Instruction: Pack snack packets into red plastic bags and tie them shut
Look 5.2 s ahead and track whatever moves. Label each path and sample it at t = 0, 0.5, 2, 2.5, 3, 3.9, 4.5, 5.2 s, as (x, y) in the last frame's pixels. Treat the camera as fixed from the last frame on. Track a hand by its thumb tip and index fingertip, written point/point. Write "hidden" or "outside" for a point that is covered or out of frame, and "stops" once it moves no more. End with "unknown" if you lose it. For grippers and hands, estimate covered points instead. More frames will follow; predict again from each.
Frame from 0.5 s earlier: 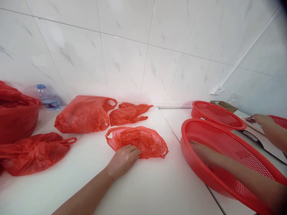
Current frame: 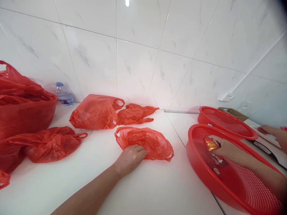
bunch of red snack packets: (215, 152) (164, 140) (150, 142) stops
red snack packet: (217, 171) (217, 171) hidden hidden hidden (148, 146) (151, 148) (158, 145)
left hand: (143, 154)/(146, 157) (143, 155)/(144, 159) (145, 156)/(148, 158) (145, 156)/(148, 158) (145, 156)/(149, 157) (142, 158)/(151, 149) (133, 141)/(134, 132) (126, 117)/(122, 122)
right hand: (215, 149)/(206, 143) (170, 144)/(157, 137) unknown

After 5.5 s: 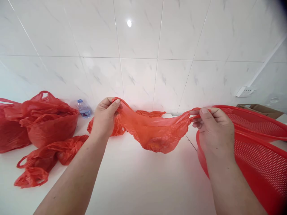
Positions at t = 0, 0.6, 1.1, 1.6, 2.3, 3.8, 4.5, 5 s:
red plastic bag: (155, 133) (154, 163) (154, 149) (152, 146) (153, 152) (155, 155) (155, 155) (156, 151)
left hand: (121, 102)/(120, 105) (122, 153)/(121, 128) (146, 143)/(149, 138) (141, 132)/(142, 136) (152, 139)/(153, 136) (156, 147)/(155, 140) (150, 144)/(148, 144) (147, 138)/(151, 135)
right hand: (200, 110)/(198, 113) (178, 175)/(178, 137) (162, 134)/(158, 133) (160, 127)/(160, 133) (148, 134)/(151, 141) (150, 139)/(150, 141) (150, 141)/(147, 138) (160, 132)/(160, 131)

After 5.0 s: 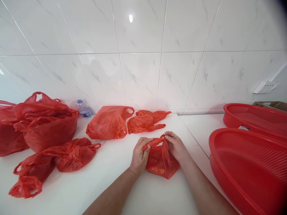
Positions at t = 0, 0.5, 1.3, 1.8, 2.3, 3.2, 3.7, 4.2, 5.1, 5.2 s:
red plastic bag: (161, 159) (164, 153) (160, 165) (136, 164) (66, 182) (65, 189) stops
empty red plastic bag: (143, 124) (143, 124) (143, 124) (143, 124) (143, 124) (154, 141) (149, 137) (157, 147) (154, 139) (154, 139)
left hand: (150, 145)/(155, 141) (143, 141)/(145, 149) (162, 161)/(158, 148) (135, 156)/(134, 159) (59, 171)/(59, 166) (151, 146)/(148, 139) (144, 141)/(146, 145) (149, 152)/(155, 151) (132, 134)/(133, 136) (131, 134)/(133, 135)
right hand: (165, 137)/(165, 135) (179, 141)/(175, 137) (156, 150)/(154, 150) (156, 143)/(155, 140) (153, 137)/(153, 126) (151, 160)/(152, 162) (162, 147)/(162, 137) (156, 154)/(161, 156) (179, 139)/(180, 139) (180, 138)/(180, 138)

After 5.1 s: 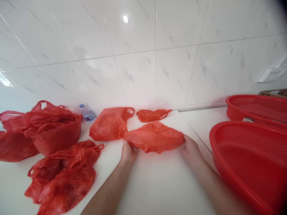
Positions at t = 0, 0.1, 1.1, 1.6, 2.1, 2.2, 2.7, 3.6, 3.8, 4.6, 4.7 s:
empty red plastic bag: (154, 137) (154, 137) (157, 137) (156, 144) (155, 145) (156, 157) (155, 152) (157, 149) (157, 147) (161, 148) (161, 149)
left hand: (132, 134)/(134, 135) (131, 134)/(134, 134) (145, 139)/(145, 141) (137, 138)/(136, 135) (171, 166)/(176, 165) (157, 156)/(162, 152) (144, 157)/(146, 137) (144, 151)/(144, 139) (146, 151)/(147, 140) (145, 149)/(143, 138) (146, 149)/(143, 138)
right hand: (179, 136)/(181, 135) (180, 135)/(181, 135) (160, 146)/(157, 141) (173, 139)/(175, 144) (166, 150)/(166, 139) (166, 154)/(164, 141) (168, 142)/(167, 145) (172, 140)/(172, 144) (173, 140)/(171, 141) (156, 158)/(154, 146) (156, 158)/(154, 146)

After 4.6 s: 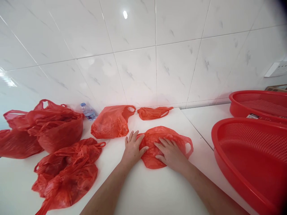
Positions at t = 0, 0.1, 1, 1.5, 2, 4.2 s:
red plastic bag: (73, 184) (73, 184) (73, 184) (74, 189) (87, 177) hidden
left hand: (146, 146)/(144, 136) (146, 146)/(144, 135) (133, 140)/(132, 133) (78, 173)/(68, 161) (87, 164)/(78, 146) outside

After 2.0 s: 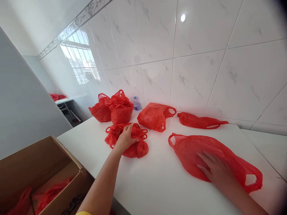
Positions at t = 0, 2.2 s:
left hand: (137, 139)/(134, 124) (72, 143)/(70, 141)

